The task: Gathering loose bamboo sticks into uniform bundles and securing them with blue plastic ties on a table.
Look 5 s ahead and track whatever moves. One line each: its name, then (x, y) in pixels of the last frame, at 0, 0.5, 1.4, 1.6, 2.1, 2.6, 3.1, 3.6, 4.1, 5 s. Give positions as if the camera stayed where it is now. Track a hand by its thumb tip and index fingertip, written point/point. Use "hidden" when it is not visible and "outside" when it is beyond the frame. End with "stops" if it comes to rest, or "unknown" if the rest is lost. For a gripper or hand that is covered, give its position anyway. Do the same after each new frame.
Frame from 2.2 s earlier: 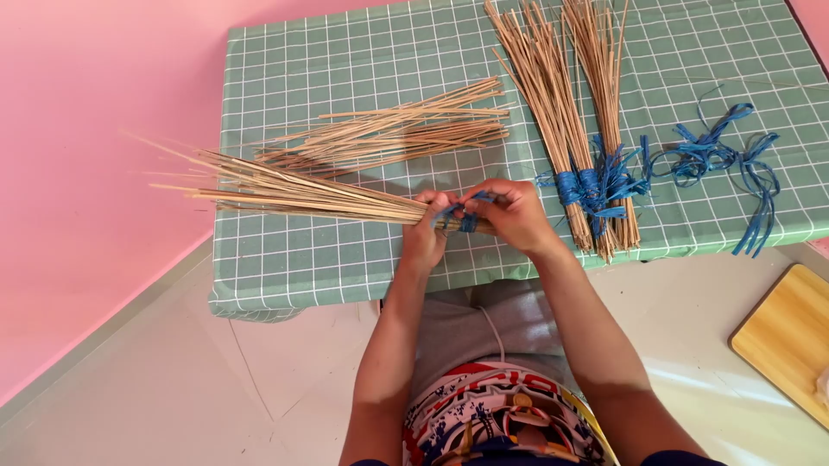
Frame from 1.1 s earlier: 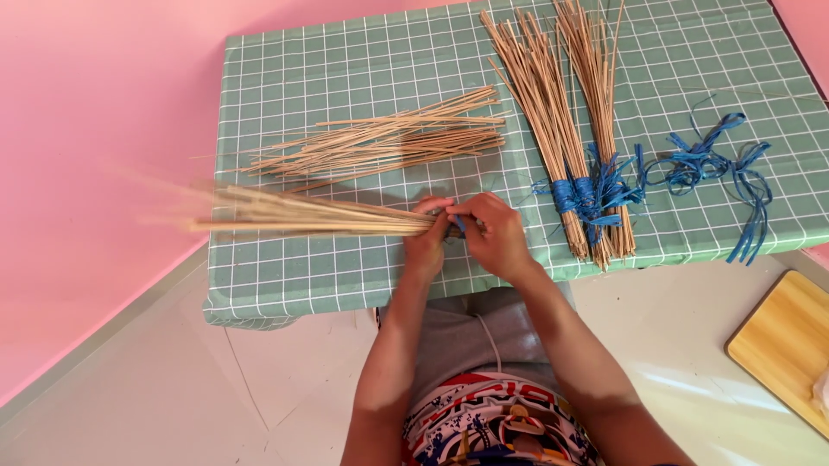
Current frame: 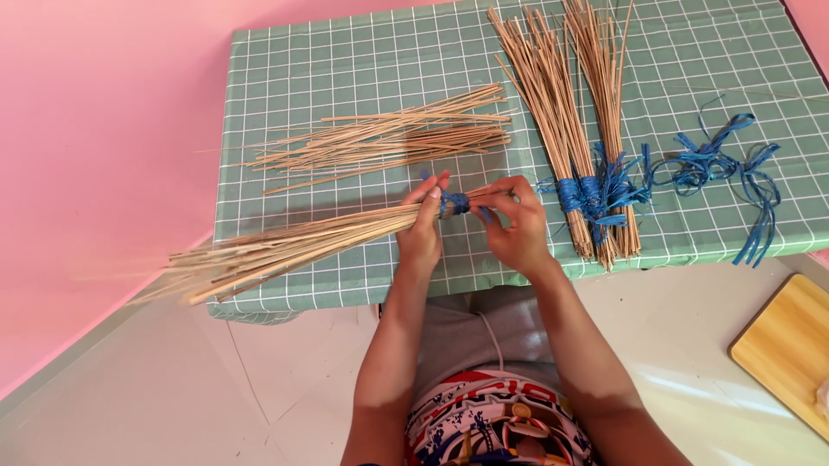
bamboo stick bundle with blue tie: (352, 230) (350, 209) (470, 123) (528, 121) (569, 129) (560, 130) (556, 127) (539, 139) stops
bunch of loose bamboo sticks: (395, 148) (395, 148) (395, 148) (395, 148) (395, 148) (395, 148) (395, 148) (389, 152) (398, 146) (368, 188)
left hand: (439, 191)/(434, 175) (423, 184)/(416, 169) (521, 189)/(507, 162) (498, 196)/(478, 165) (439, 190)/(442, 178) (417, 194)/(422, 185) (416, 193)/(421, 186) (415, 196)/(420, 189) (416, 196)/(421, 189) (360, 162)/(380, 189)
right hand: (472, 202)/(470, 201) (476, 207)/(474, 210) (503, 235)/(517, 196) (532, 212)/(543, 187) (550, 200)/(561, 174) (547, 214)/(558, 189) (540, 202)/(553, 186) (443, 158)/(446, 128) (454, 139)/(457, 139) (444, 193)/(444, 181)

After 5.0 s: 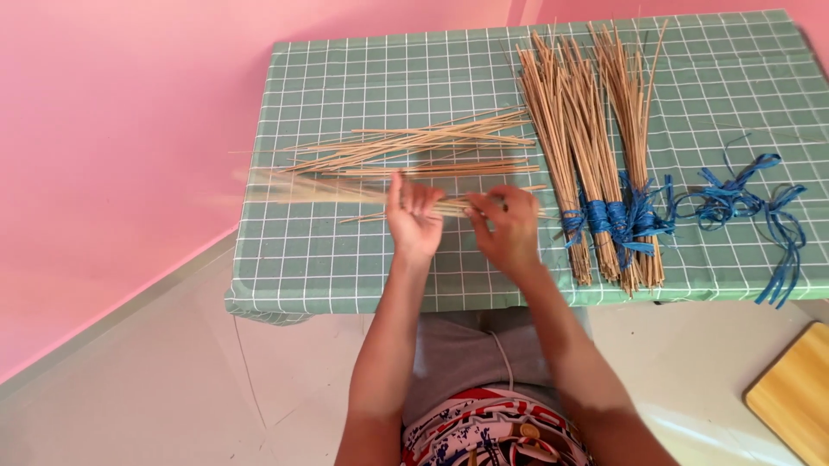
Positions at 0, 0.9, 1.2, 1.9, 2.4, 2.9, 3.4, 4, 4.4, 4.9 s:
bunch of loose bamboo sticks: (395, 198) (405, 223) (407, 222) (407, 218) (405, 219) (409, 218) (409, 216) (402, 215) stops
left hand: (388, 172)/(405, 200) (389, 194)/(406, 227) (388, 194)/(407, 227) (405, 187)/(419, 223) (384, 189)/(420, 220) (385, 188)/(421, 216) (390, 187)/(430, 214) (398, 192)/(448, 186) (414, 185)/(446, 207) (409, 187)/(447, 201)
right hand: (466, 209)/(467, 197) (499, 220)/(541, 195) (503, 221)/(539, 195) (498, 226)/(518, 198) (499, 226)/(549, 195) (538, 219)/(532, 207) (533, 170)/(531, 173) (502, 195)/(498, 193) (529, 184)/(526, 177) (526, 194)/(523, 189)

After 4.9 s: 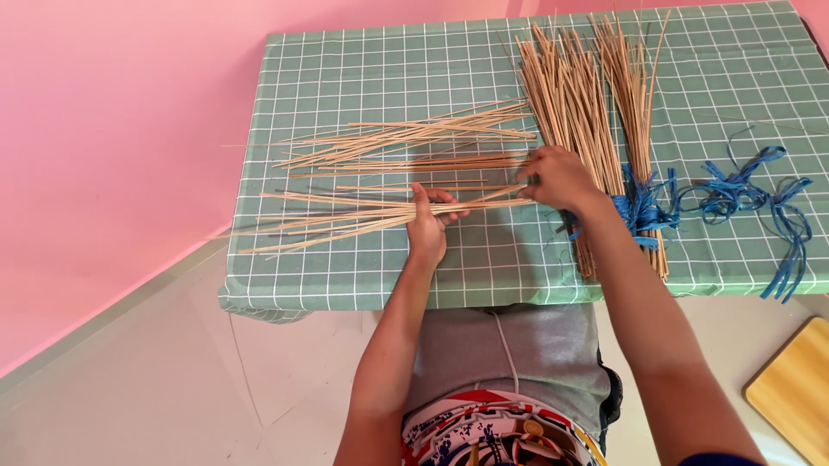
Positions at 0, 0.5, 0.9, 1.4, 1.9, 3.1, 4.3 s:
left hand: (407, 185)/(445, 198) (422, 186)/(456, 186) (418, 184)/(447, 194) (410, 186)/(442, 205) (411, 186)/(439, 185) (418, 183)/(446, 193) (414, 186)/(445, 182)
right hand: (524, 191)/(521, 185) (508, 189)/(505, 189) (516, 178)/(517, 173) (488, 182)/(482, 173) (525, 165)/(506, 154) (527, 195)/(527, 179) (536, 157)/(524, 155)

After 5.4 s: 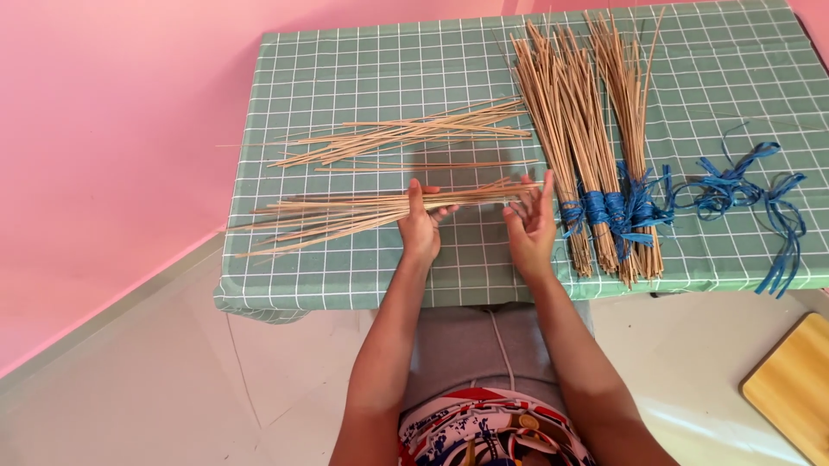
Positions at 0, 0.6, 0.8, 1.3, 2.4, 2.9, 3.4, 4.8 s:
right hand: (503, 211)/(552, 172) (521, 202)/(528, 182) (534, 190)/(548, 166) (511, 173)/(506, 171) (534, 202)/(522, 193) (503, 197)/(491, 196) (505, 222)/(529, 169) (616, 153)/(619, 146)

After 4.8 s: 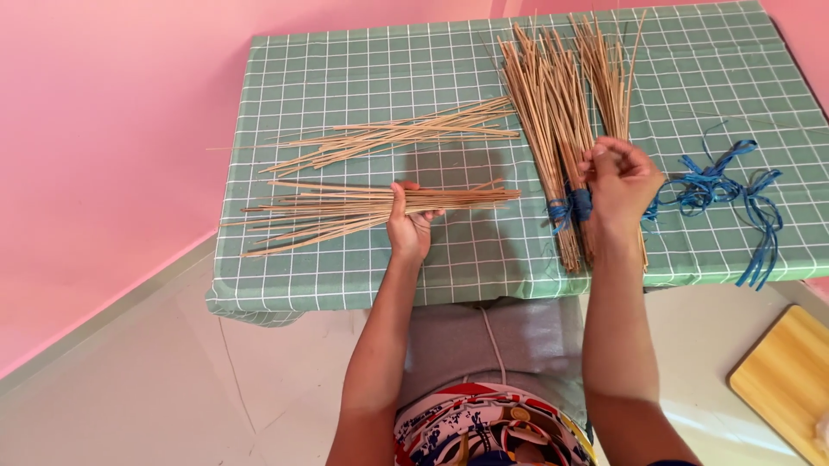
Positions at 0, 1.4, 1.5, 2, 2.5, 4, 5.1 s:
bunch of loose bamboo sticks: (382, 205) (382, 203) (382, 202) (384, 204) (378, 211) (368, 194) (379, 214)
left hand: (388, 186)/(411, 187) (391, 183)/(414, 185) (390, 182)/(413, 184) (401, 181)/(425, 192) (384, 180)/(406, 212) (382, 169)/(397, 209) (382, 190)/(430, 205)
right hand: (601, 147)/(604, 140) (557, 165)/(534, 165) (557, 167)/(534, 149) (465, 207)/(458, 192) (461, 214)/(466, 208) (514, 225)/(533, 190) (482, 144)/(482, 141)

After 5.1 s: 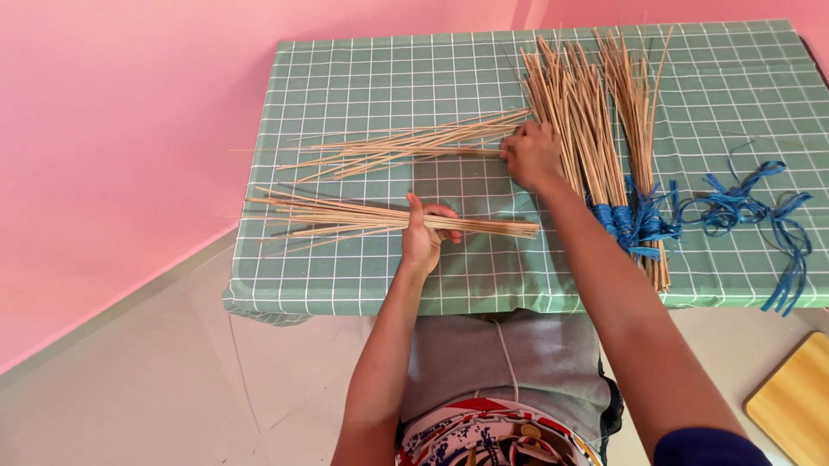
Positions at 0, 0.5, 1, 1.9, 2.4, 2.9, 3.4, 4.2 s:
left hand: (404, 197)/(451, 213) (410, 197)/(447, 188) (421, 197)/(446, 204) (413, 197)/(442, 207) (416, 195)/(442, 210) (418, 195)/(447, 198) (426, 198)/(448, 192) (417, 194)/(441, 200)
right hand: (504, 154)/(504, 152) (518, 155)/(510, 155) (495, 210)/(496, 199) (534, 189)/(535, 184) (499, 162)/(499, 157) (576, 172)/(560, 167) (530, 206)/(515, 205) (523, 225)/(562, 188)

